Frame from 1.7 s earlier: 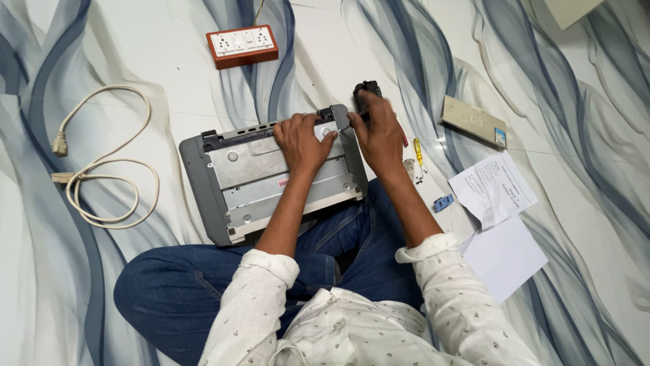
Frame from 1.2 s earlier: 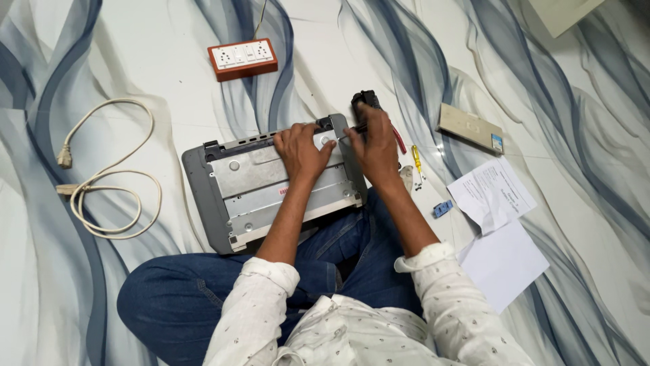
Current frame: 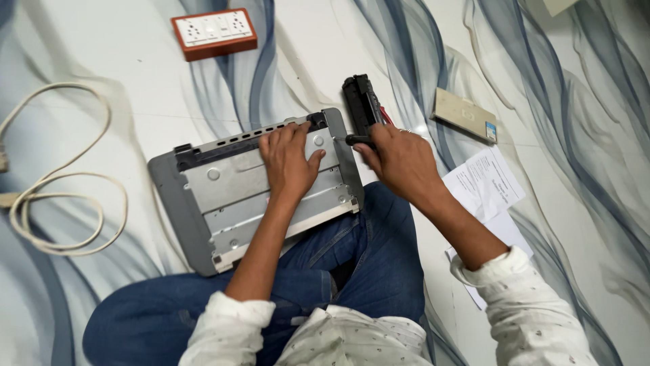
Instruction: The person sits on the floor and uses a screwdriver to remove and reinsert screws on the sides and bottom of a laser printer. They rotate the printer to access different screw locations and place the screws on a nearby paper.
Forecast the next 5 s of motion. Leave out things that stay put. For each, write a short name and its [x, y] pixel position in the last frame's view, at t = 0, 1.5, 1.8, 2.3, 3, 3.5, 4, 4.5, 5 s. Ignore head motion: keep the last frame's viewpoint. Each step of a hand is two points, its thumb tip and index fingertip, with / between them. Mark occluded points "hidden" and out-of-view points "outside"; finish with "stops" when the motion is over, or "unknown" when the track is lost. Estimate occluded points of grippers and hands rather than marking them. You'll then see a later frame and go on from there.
black-handled screwdriver: [357, 140] [360, 122] [361, 120] [360, 123] [360, 123] [357, 122] [348, 132] [348, 135] [370, 148]
left hand: [324, 153]/[307, 123] [328, 145]/[310, 118] [329, 144]/[311, 118] [329, 145]/[311, 118] [328, 145]/[312, 118] [330, 146]/[313, 119] [330, 146]/[314, 118] [331, 148]/[314, 120] [342, 156]/[325, 131]
right hand: [359, 148]/[373, 132] [368, 127]/[376, 106] [367, 126]/[375, 106] [367, 131]/[380, 114] [364, 132]/[383, 118] [359, 131]/[379, 120] [368, 132]/[363, 123] [353, 141]/[366, 137] [367, 152]/[372, 150]

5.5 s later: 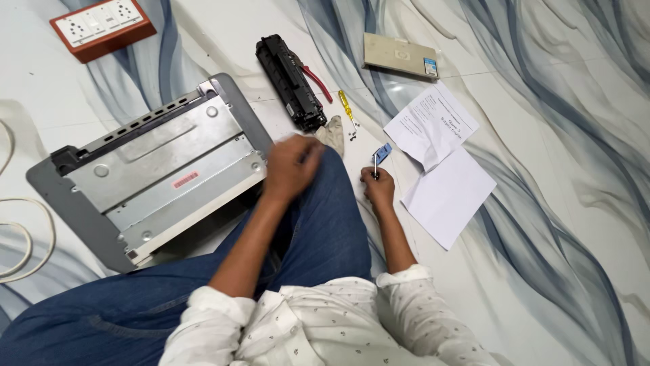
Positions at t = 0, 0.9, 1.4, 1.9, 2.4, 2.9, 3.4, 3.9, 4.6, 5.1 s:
gray laser printer: [154, 171] [154, 171] [154, 171] [194, 154] [196, 146] [194, 143] stops
black-handled screwdriver: [376, 171] [363, 113] [374, 137] [207, 168] [255, 162] [163, 149] [114, 170] [110, 164] [111, 161] [106, 161]
left hand: [319, 152]/[316, 145] [325, 146]/[322, 146] [320, 188]/[320, 177] [54, 152]/[45, 131] [61, 159]/[54, 137] [75, 170]/[62, 144] [80, 173]/[62, 145] [79, 175]/[61, 147] [87, 186]/[59, 148] [87, 186]/[59, 148]
right hand: [363, 171]/[364, 173] [360, 116]/[361, 113] [366, 127]/[366, 125] [194, 180]/[197, 179] [241, 158]/[241, 155] [146, 171]/[150, 162] [97, 187]/[96, 176] [99, 186]/[96, 171] [93, 177]/[103, 171] [89, 178]/[100, 173]

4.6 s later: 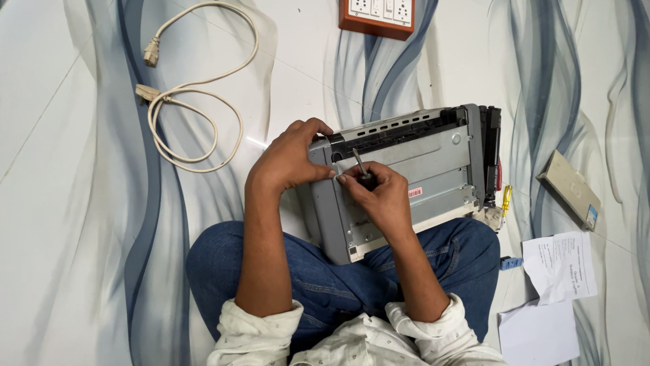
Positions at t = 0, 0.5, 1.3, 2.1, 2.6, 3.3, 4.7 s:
black-handled screwdriver: [365, 175] [361, 172] [386, 218] [380, 193] [370, 189] [367, 189] [369, 195]
right hand: [343, 177]/[348, 175] [340, 176]/[345, 175] [385, 236]/[394, 196] [384, 206]/[405, 199] [375, 204]/[394, 196] [365, 200]/[381, 184] [371, 202]/[386, 184]

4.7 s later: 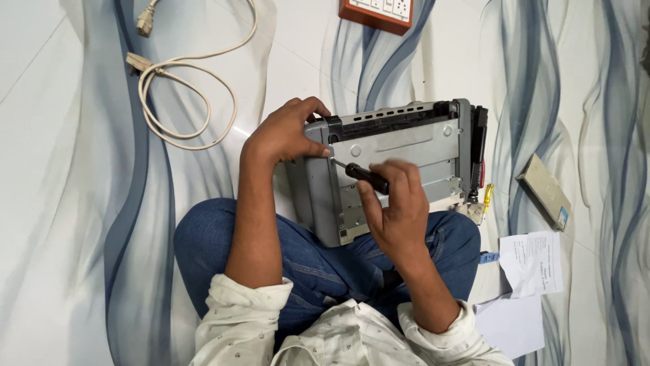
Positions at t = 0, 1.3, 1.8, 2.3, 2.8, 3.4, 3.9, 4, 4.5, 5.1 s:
left hand: [326, 159]/[325, 115] [318, 144]/[324, 111] [317, 143]/[323, 111] [321, 148]/[323, 111] [320, 147]/[320, 109] [320, 148]/[320, 111] [317, 152]/[318, 109] [315, 155]/[320, 110] [315, 164]/[326, 116] [316, 166]/[329, 118]
right hand: [363, 182]/[379, 163] [371, 173]/[389, 164] [367, 173]/[380, 168] [361, 173]/[372, 151] [360, 173]/[373, 149] [361, 165]/[374, 152] [361, 182]/[376, 168] [358, 190]/[368, 178] [355, 188]/[373, 167] [359, 186]/[379, 183]

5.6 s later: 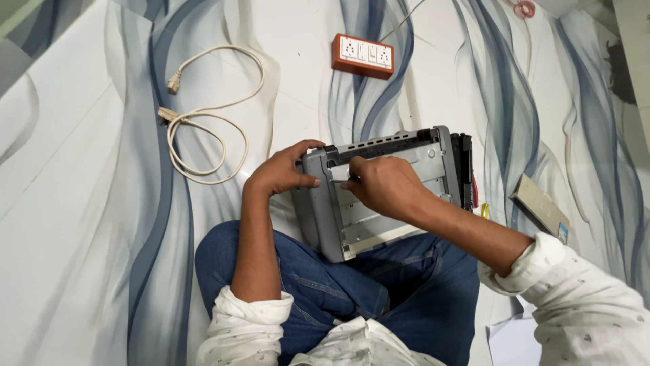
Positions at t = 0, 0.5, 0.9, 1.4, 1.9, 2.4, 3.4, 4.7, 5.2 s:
black-handled screwdriver: [351, 180] [348, 183] [338, 188] [349, 186] [349, 186] [339, 184] [348, 190] [346, 184] [340, 187]
left hand: [317, 188]/[324, 147] [318, 187]/[322, 147] [319, 187]/[320, 149] [322, 186]/[319, 146] [320, 188]/[318, 149] [319, 187]/[319, 151] [321, 179]/[319, 149] stops
right hand: [348, 188]/[362, 179] [347, 190]/[360, 184] [351, 198]/[348, 192] [358, 195]/[358, 183] [349, 187]/[352, 172] [341, 190]/[346, 176] [349, 201]/[357, 183] [342, 189]/[348, 173] [368, 197]/[358, 186]

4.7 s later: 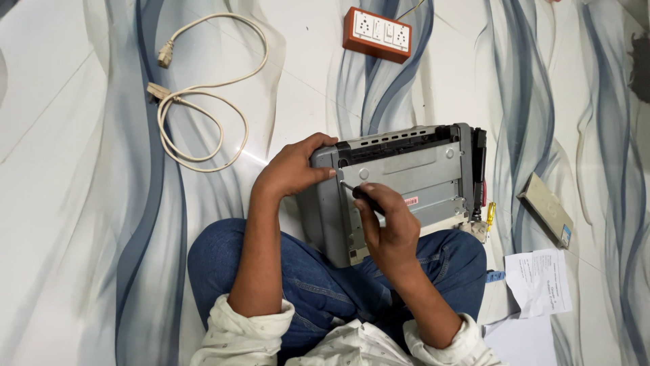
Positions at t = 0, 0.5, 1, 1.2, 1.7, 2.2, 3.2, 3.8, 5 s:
gray laser printer: [388, 193] [388, 198] [385, 192] [386, 199] [385, 202] [387, 202] [388, 180] [382, 162] [381, 175]
black-handled screwdriver: [364, 196] [353, 193] [357, 190] [366, 191] [355, 198] [362, 199] [380, 212] [383, 210] [392, 219]
small metal screw: [342, 183] [343, 187] [342, 184] [343, 189] [342, 193] [345, 192] [356, 191] [366, 198] [376, 208]
left hand: [335, 175]/[335, 143] [336, 180]/[335, 146] [336, 176]/[333, 144] [337, 181]/[335, 149] [336, 185]/[334, 153] [336, 182]/[315, 155] [352, 170]/[325, 150] [363, 188]/[339, 159] [372, 188]/[353, 160]
right hand: [358, 200]/[369, 185] [383, 208]/[374, 193] [358, 204]/[376, 197] [360, 201]/[374, 192] [362, 206]/[367, 197] [383, 212]/[376, 205] [394, 236]/[385, 211] [394, 232]/[389, 214] [400, 238]/[399, 223]

